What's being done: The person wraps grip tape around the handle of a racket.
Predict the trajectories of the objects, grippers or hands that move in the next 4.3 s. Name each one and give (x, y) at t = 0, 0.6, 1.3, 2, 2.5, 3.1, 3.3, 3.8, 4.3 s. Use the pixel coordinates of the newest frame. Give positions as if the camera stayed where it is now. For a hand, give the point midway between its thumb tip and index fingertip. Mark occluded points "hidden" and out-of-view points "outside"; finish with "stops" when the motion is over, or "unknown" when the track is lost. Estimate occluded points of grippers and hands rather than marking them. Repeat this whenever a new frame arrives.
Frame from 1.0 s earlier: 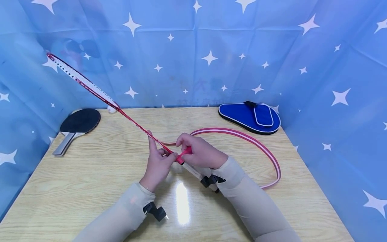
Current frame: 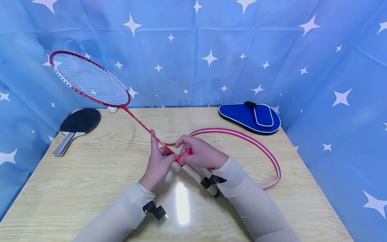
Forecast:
red and white badminton racket: (123, 107) (116, 111) (117, 111) (119, 110) (120, 109) (117, 111) (115, 112) (113, 117) (110, 122)
left hand: (169, 142) (167, 141) (169, 140) (165, 138) (166, 138) (170, 141) (171, 142) (180, 149) (182, 151)

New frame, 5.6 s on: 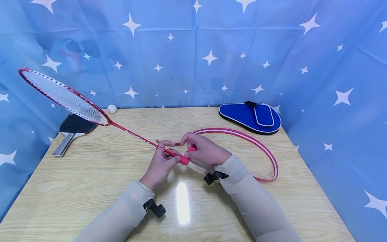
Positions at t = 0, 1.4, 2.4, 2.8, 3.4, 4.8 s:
red and white badminton racket: (110, 122) (113, 121) (109, 122) (107, 127) (106, 128) (107, 131)

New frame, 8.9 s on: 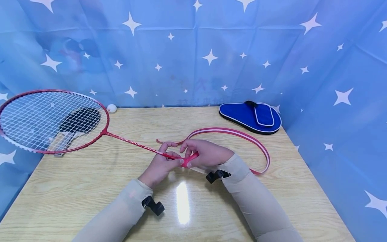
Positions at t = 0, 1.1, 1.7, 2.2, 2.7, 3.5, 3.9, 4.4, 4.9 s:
red and white badminton racket: (105, 132) (103, 133) (104, 135) (105, 127) (101, 130) (104, 126) (104, 125) (106, 122) (108, 120)
right hand: (188, 160) (189, 158) (190, 156) (192, 152) (189, 153) stops

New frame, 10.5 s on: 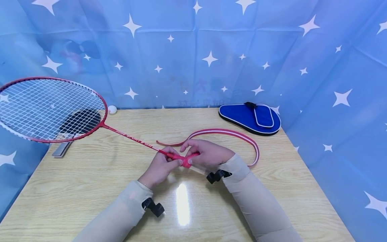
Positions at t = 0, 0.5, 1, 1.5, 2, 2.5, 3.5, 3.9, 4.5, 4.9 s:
red and white badminton racket: (102, 124) (102, 128) (98, 129) (97, 132) (94, 137) (94, 136) (92, 137) stops

